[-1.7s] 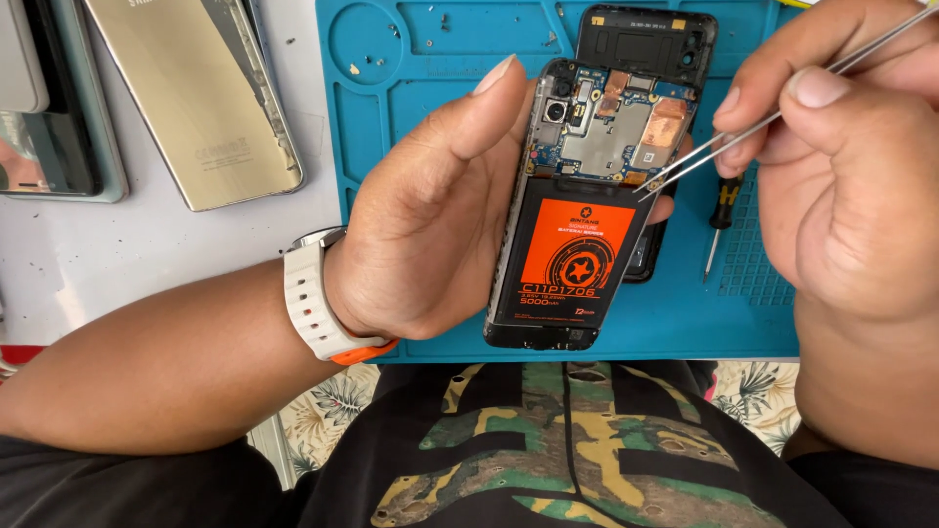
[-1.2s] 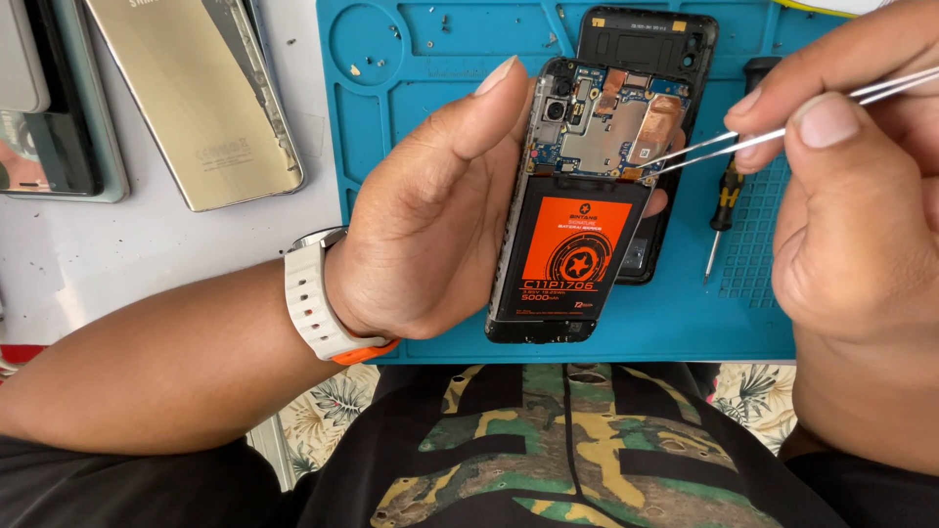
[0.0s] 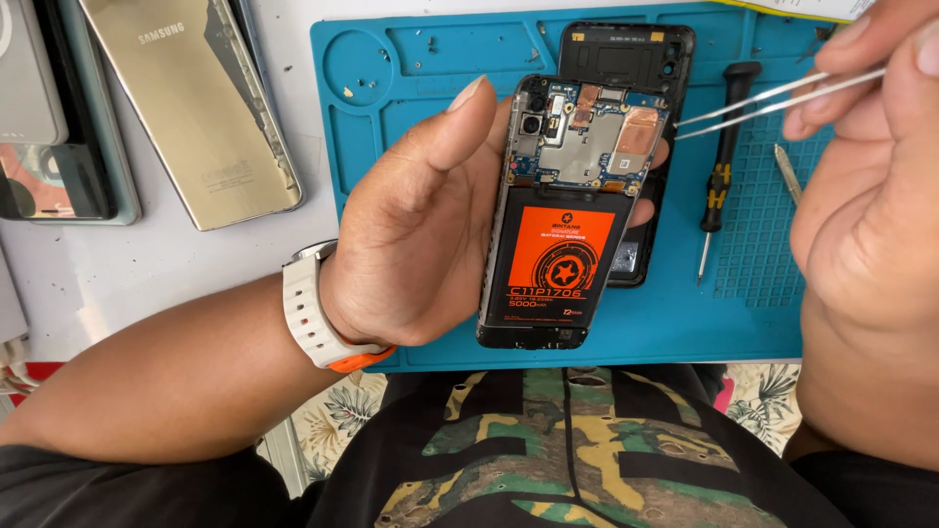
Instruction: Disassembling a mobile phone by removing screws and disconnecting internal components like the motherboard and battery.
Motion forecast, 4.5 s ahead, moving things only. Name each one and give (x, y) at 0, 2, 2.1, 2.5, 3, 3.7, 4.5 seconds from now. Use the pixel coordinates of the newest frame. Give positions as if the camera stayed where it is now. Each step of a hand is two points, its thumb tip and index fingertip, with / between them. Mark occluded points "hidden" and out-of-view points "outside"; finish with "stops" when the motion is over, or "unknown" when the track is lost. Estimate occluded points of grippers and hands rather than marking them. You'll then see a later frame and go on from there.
opened phone with orange battery: (571, 211) (577, 217) (576, 212) (569, 209) (569, 207) (570, 219) (570, 235)
curved metal tweezers: (814, 89) hidden (876, 126) (848, 49) (842, 51) (810, 51) (776, 120)
large square camera module: (530, 125) (519, 115) (518, 114) (518, 116) (518, 116) (536, 132) (549, 138)
small camera module with flex connector: (534, 101) (524, 90) (524, 89) (522, 92) (523, 92) (538, 110) (552, 117)
left hand: (486, 90)/(645, 102) (422, 71)/(646, 87) (423, 68)/(640, 78) (424, 66)/(643, 86) (434, 66)/(647, 91) (469, 84)/(652, 107) (498, 98)/(663, 117)

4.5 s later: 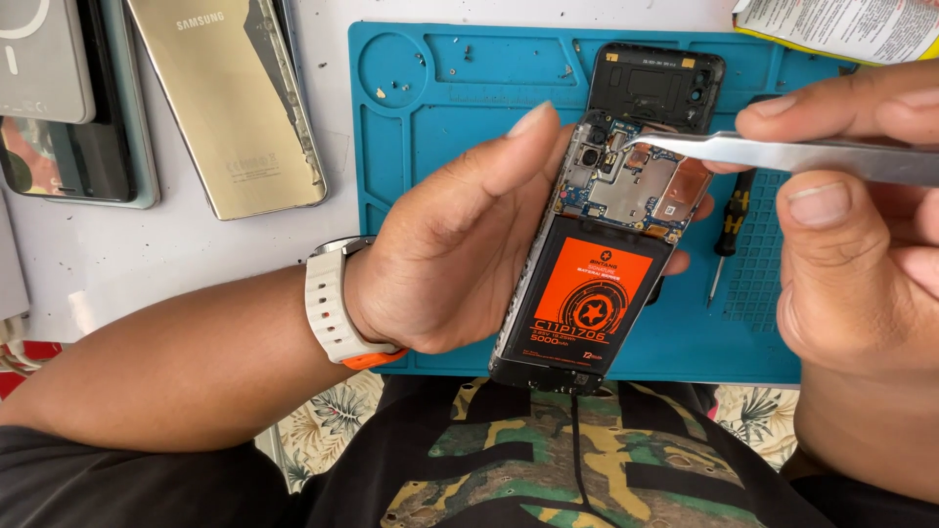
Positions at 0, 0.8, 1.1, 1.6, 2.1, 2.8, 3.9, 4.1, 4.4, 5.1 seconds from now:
opened phone with orange battery: (605, 252) (600, 269) (600, 267) (582, 234) (590, 249) (596, 256) (597, 252) (594, 251) stops
curved metal tweezers: (814, 155) (795, 117) (799, 110) (835, 82) (833, 87) (806, 165) (792, 161) (791, 168) (777, 194) (720, 247)
large square camera module: (588, 155) (600, 187) (599, 186) (652, 136) (713, 79) stops
small camera module with flex connector: (596, 136) (610, 168) (609, 166) (574, 118) (592, 137) (598, 140) (580, 144) (578, 142) (573, 136) (567, 129)
small camera module with copper foil: hidden (650, 185) (650, 183) (612, 129) (631, 152) (642, 152) (639, 138) (637, 136) (631, 130) (621, 124)
left hand: (551, 115)/(700, 143) (624, 209)/(680, 177) (626, 209)/(677, 181) (600, 200)/(636, 148) (606, 226)/(652, 149) (610, 222)/(648, 171) (609, 182)/(662, 109) (605, 179)/(659, 106) (604, 169)/(657, 101) (599, 175)/(643, 89)
right hand: (823, 187)/(886, 111) (819, 111)/(827, 58) (808, 111)/(813, 55) (908, 70)/(872, 56) (929, 98)/(905, 85) (825, 186)/(887, 130) (787, 186)/(825, 132) (769, 188)/(814, 139) (734, 202)/(788, 181) (682, 237)/(714, 230)

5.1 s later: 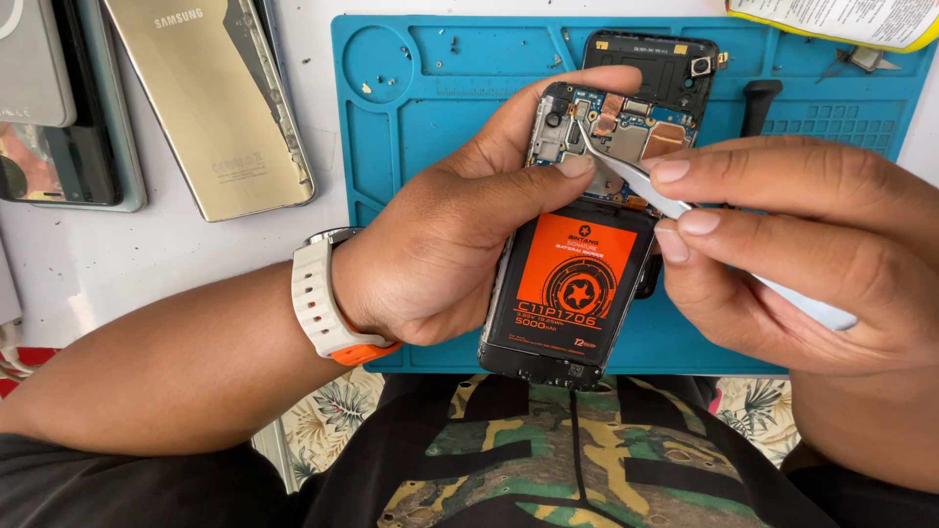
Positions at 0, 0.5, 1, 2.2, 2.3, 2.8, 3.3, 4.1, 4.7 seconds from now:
opened phone with orange battery: (584, 238) (584, 236) (585, 238) (582, 233) (583, 233) (582, 231) (585, 255) (573, 309) (573, 303)
curved metal tweezers: (712, 239) (699, 236) (715, 230) (708, 233) (710, 230) (665, 212) (843, 210) (815, 125) (770, 165)
small camera module with flex connector: (553, 120) (555, 122) (556, 126) (553, 123) (552, 122) (568, 119) (586, 117) (614, 105) (635, 96)
small camera module with copper foil: (609, 114) (611, 116) (613, 119) (608, 115) (608, 114) (604, 112) (627, 152) (644, 232) hidden
tiny round black part: hidden hidden hidden hidden hidden hidden (569, 174) (592, 235) (590, 234)
left hand: (586, 167)/(631, 77) (589, 165)/(634, 82) (591, 168)/(636, 87) (591, 165)/(631, 82) (590, 165)/(632, 81) (585, 162)/(625, 81) (614, 210)/(651, 124) (606, 316)/(658, 234) (596, 315)/(650, 251)
right hand: (673, 229)/(705, 221) (665, 235)/(689, 216) (674, 221)/(718, 210) (672, 227)/(712, 215) (673, 223)/(714, 214) (650, 230)/(666, 218) (836, 157)/(830, 117) (718, 101)/(706, 72) (817, 116)/(735, 101)

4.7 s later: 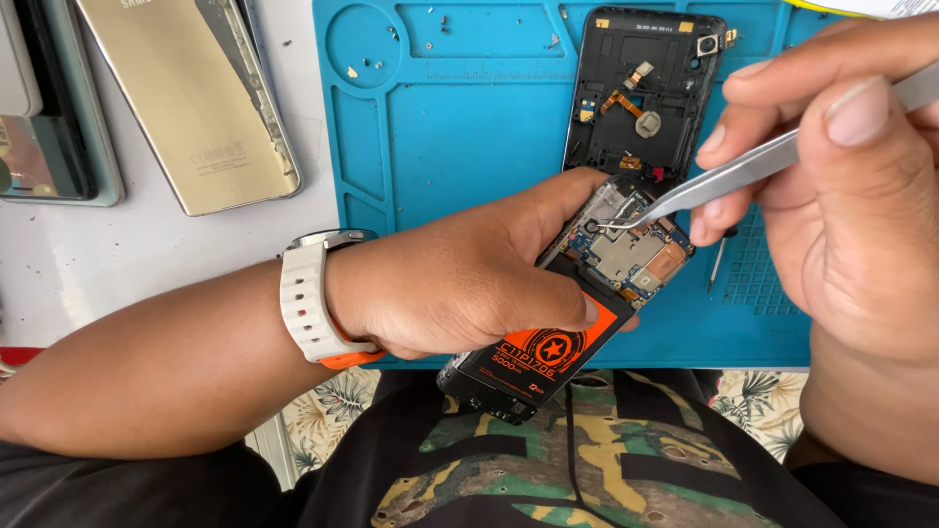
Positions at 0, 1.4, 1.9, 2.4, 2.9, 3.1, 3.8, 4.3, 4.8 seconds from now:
opened phone with orange battery: (572, 299) (575, 289) (574, 288) (576, 291) (577, 278) (584, 260) (582, 227) (582, 220) (589, 225)
curved metal tweezers: (785, 151) (781, 160) (791, 149) (816, 83) (829, 65) (840, 61) (821, 105) (829, 137) (847, 95)
small camera module with copper foil: hidden hidden (642, 203) (645, 204) (638, 183) (635, 157) (624, 112) (623, 103) (593, 79)
left hand: (597, 313)/(654, 243) (595, 305)/(649, 235) (602, 301)/(661, 229) (597, 303)/(657, 218) (594, 292)/(649, 213) (599, 270)/(652, 158) (605, 242)/(643, 133) (604, 227)/(642, 113) (595, 191)/(671, 121)
right hand: (840, 96)/(747, 82) (797, 119)/(738, 88) (859, 108)/(806, 69) (915, 31)/(770, 60) (807, 59)/(799, 34) (891, 45)/(810, 34) (836, 119)/(896, 28) (850, 141)/(807, 111) (885, 74)/(822, 67)

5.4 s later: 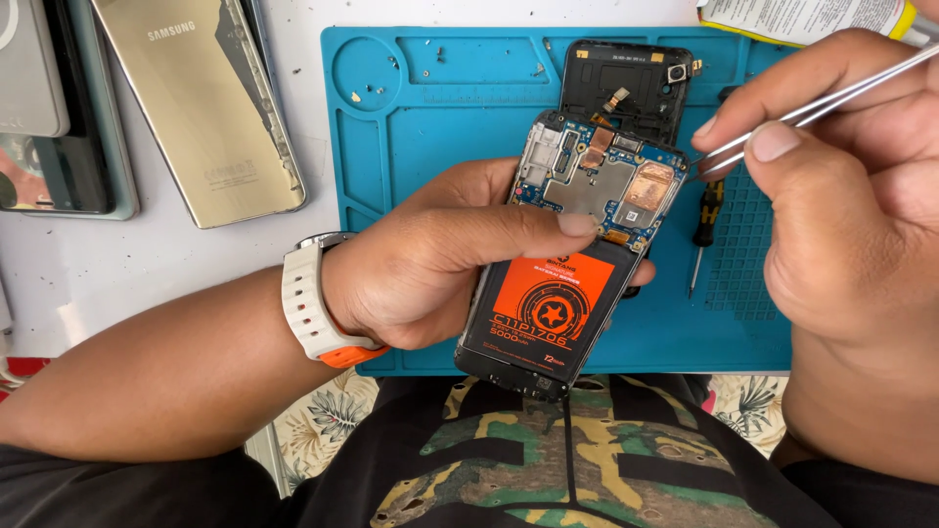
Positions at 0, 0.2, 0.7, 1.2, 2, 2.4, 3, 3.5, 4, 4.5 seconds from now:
opened phone with orange battery: (569, 255) (570, 259) (577, 259) (579, 256) (575, 267) (575, 265) (574, 261) (563, 271) stops
curved metal tweezers: (822, 107) (827, 110) (838, 118) (808, 173) (794, 121) (794, 163) (781, 204) (764, 230) (777, 212) (782, 209)
small camera module with copper foil: (597, 148) (601, 152) (602, 152) (609, 145) (610, 166) (608, 159) (603, 152) (597, 147) (602, 149) (605, 157)
left hand: (584, 232)/(646, 191) (583, 230)/(649, 194) (577, 181)/(656, 199) (551, 172)/(644, 176) (580, 200)/(652, 189) (576, 199)/(641, 187) (580, 194)/(642, 180) (576, 206)/(639, 169) (580, 211)/(649, 174) (588, 216)/(646, 180)
right hand: (766, 146)/(711, 137) (764, 146)/(714, 141) (812, 139)/(760, 122) (758, 175)/(762, 133) (767, 144)/(818, 90) (780, 179)/(837, 136) (738, 199)/(788, 182) (697, 194)/(731, 204) (727, 207)/(755, 179) (721, 194)/(779, 184)

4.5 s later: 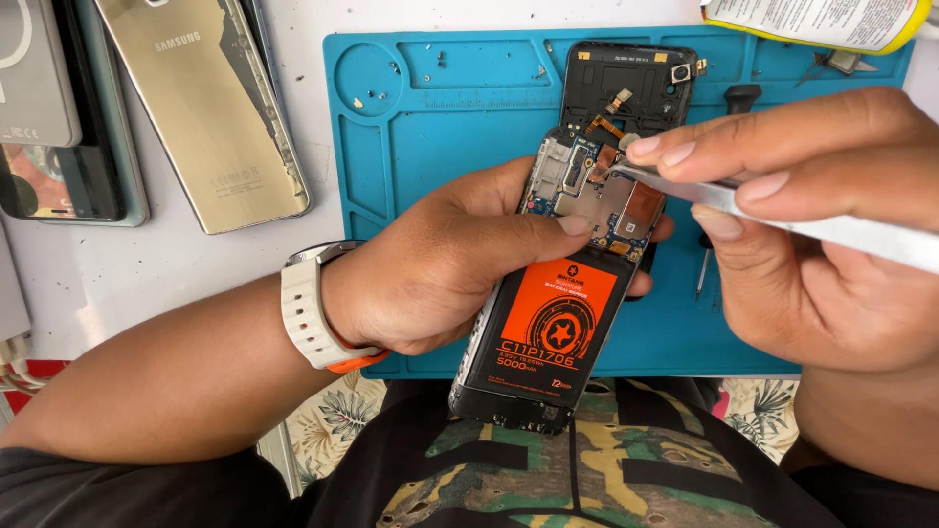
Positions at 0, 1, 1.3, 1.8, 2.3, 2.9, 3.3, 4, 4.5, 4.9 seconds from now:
opened phone with orange battery: (560, 282) (560, 277) (560, 277) (558, 258) (545, 188) (539, 184) (488, 132) (654, 247) (578, 233) (578, 243)
curved metal tweezers: (785, 216) (772, 127) (779, 106) (792, 67) (766, 145) (773, 144) (691, 174) hidden hidden (778, 58)
small camera module with copper foil: (603, 163) (597, 169) (605, 147) (601, 109) stops
left hand: (586, 223)/(647, 186) (584, 199)/(646, 196) (585, 197)/(641, 202) (574, 171)/(636, 189) (397, 41)/(616, 78) (396, 47)/(605, 58) (286, 39)/(519, 2) (583, 224)/(666, 204) (571, 180)/(610, 189) (574, 195)/(571, 217)
right hand: (722, 200)/(781, 190) (724, 146)/(794, 93) (761, 125)/(810, 57) (786, 69)/(766, 61) (771, 160)/(755, 119) (844, 113)/(801, 102) (625, 221)/(633, 157) (783, 90)/(809, 50) (837, 51)/(790, 33) (766, 96)/(812, 76)

